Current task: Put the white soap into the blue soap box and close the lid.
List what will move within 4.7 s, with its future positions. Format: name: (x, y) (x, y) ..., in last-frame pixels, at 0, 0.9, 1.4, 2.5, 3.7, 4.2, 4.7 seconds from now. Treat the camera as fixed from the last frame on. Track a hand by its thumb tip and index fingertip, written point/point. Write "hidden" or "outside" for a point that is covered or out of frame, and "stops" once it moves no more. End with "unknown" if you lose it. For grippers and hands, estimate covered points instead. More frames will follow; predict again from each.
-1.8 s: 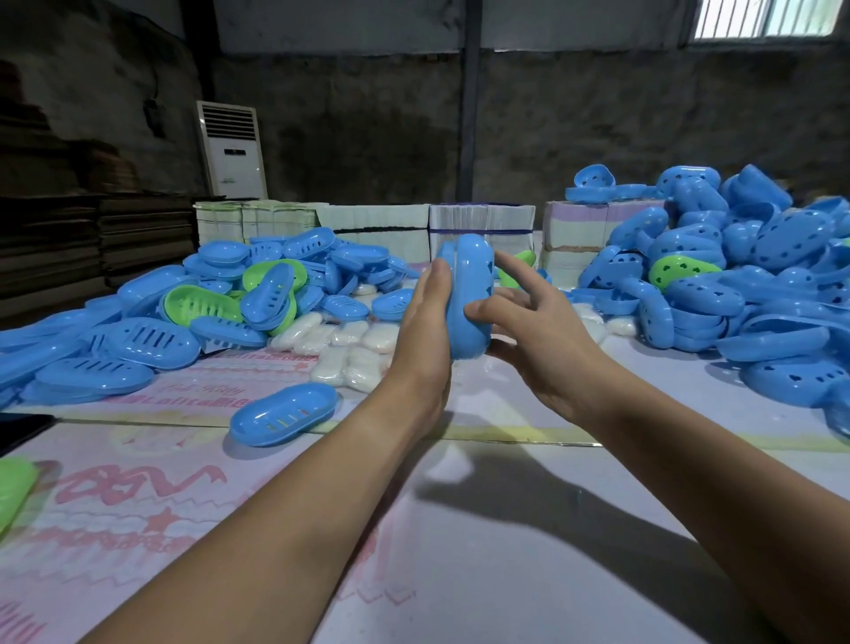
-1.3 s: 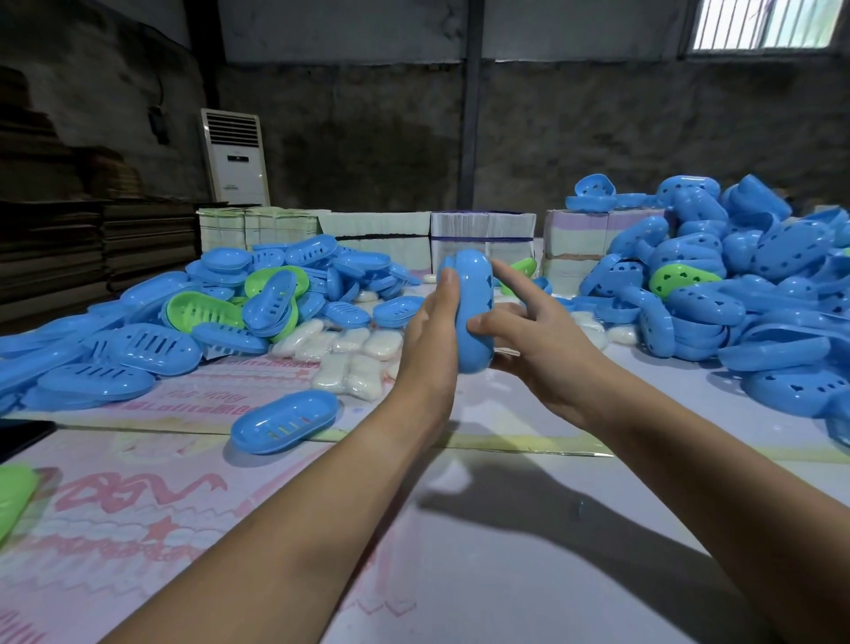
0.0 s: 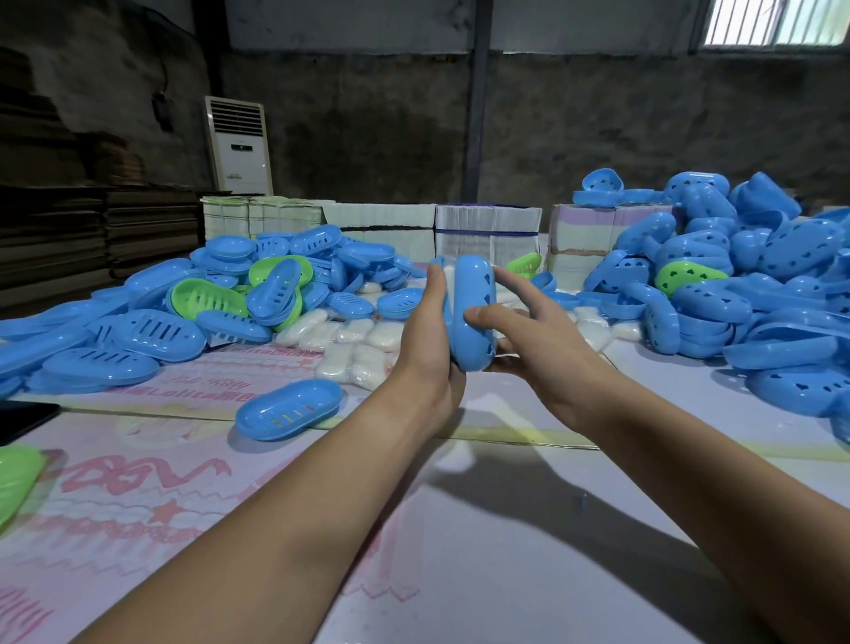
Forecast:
blue perforated soap box lid: (474, 312) (476, 303) (482, 308) (487, 304) (483, 309) (488, 318) (490, 322)
blue slotted soap box base: (442, 308) (455, 301) (462, 305) (468, 305) (455, 312) (472, 318) (474, 322)
left hand: (437, 264)/(486, 291) (443, 253)/(463, 240) (453, 260)/(469, 240) (474, 257)/(495, 233) (440, 265)/(460, 268) (459, 262)/(474, 271) (457, 265)/(479, 261)
right hand: (466, 315)/(477, 265) (474, 320)/(485, 248) (483, 327)/(485, 250) (484, 349)/(490, 254) (479, 309)/(492, 258) (496, 290)/(493, 263) (490, 303)/(492, 250)

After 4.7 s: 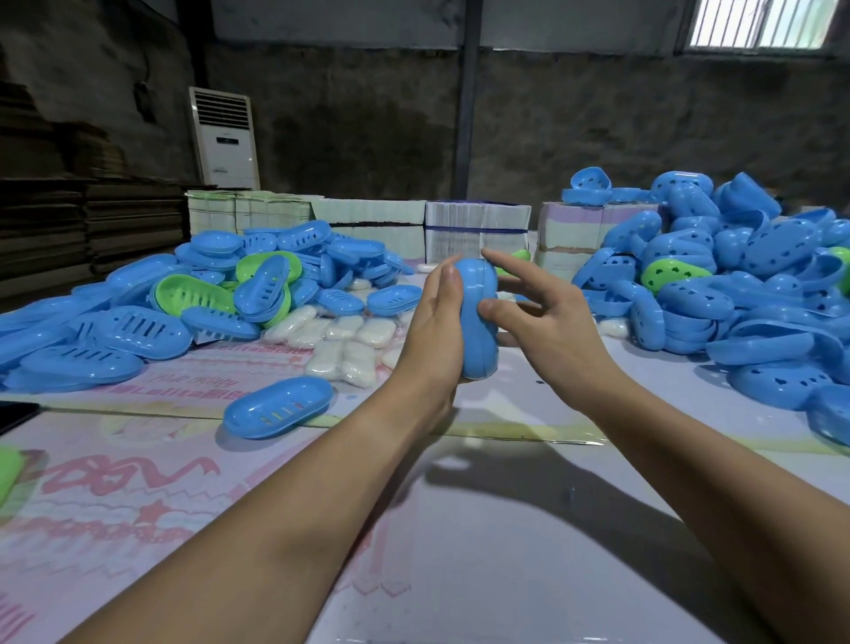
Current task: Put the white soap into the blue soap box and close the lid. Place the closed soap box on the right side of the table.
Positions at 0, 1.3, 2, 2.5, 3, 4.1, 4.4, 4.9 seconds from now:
blue perforated soap box lid: (481, 319) (674, 336) hidden hidden outside hidden hidden hidden
blue slotted soap box base: (465, 319) (665, 347) hidden hidden outside hidden hidden hidden
blue slotted soap box base: (219, 324) hidden hidden hidden hidden hidden hidden (267, 280)
left hand: (448, 262)/(469, 258) (505, 307)/(525, 307) unknown
right hand: (481, 299)/(482, 247) (649, 336)/(656, 285) unknown

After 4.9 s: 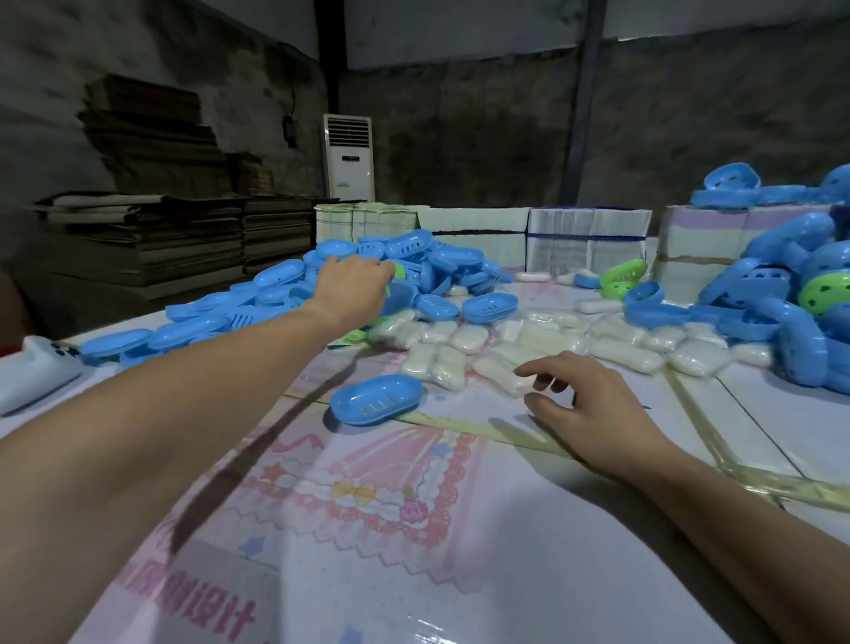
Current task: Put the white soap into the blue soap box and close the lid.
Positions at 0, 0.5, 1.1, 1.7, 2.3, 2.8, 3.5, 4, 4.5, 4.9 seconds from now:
blue slotted soap box base: (372, 285) (482, 312) (478, 306) (505, 341) (547, 343) (573, 359) (579, 357) (555, 354) (544, 340) (544, 327)
white soap bar: (502, 374) (502, 374) (512, 345) (522, 316) (558, 323) (579, 343) (586, 342) (566, 340) (550, 325) (547, 305)
blue perforated soap box lid: (801, 344) (801, 344) (801, 344) (801, 344) (801, 344) (795, 332) (786, 316) (582, 289) (582, 315) (571, 316)
left hand: (375, 280)/(385, 274) (477, 314)/(490, 301) (459, 269)/(500, 277) (483, 298)/(510, 295) (525, 295)/(580, 306) (537, 312)/(578, 323) (543, 311)/(581, 326) (525, 304)/(574, 314) (509, 293)/(555, 299) (519, 277)/(523, 264)
right hand: (526, 396)/(510, 376) (560, 390)/(550, 365) (483, 378)/(505, 360) (515, 318)/(532, 279) (558, 318)/(544, 330) (742, 362)/(742, 328) (789, 349)/(791, 333) (587, 307)/(603, 293) (572, 319)/(605, 326) (559, 325)/(596, 319)

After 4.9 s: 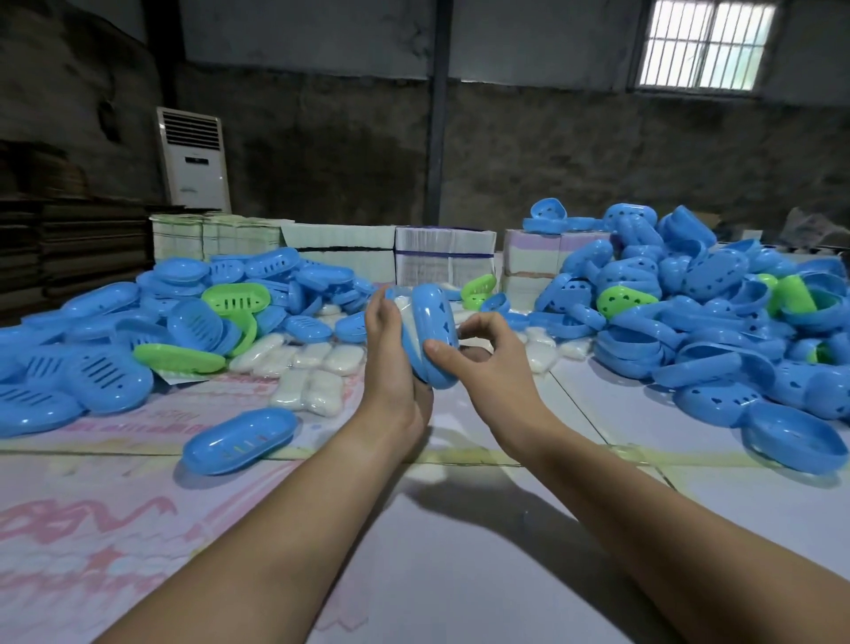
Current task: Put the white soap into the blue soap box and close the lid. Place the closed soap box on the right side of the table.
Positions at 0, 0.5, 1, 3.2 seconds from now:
left hand: (387, 300)/(390, 286) (416, 302)/(422, 285) (423, 302)/(431, 287) unknown
right hand: (424, 344)/(455, 335) (431, 352)/(461, 286) (428, 355)/(456, 285) unknown

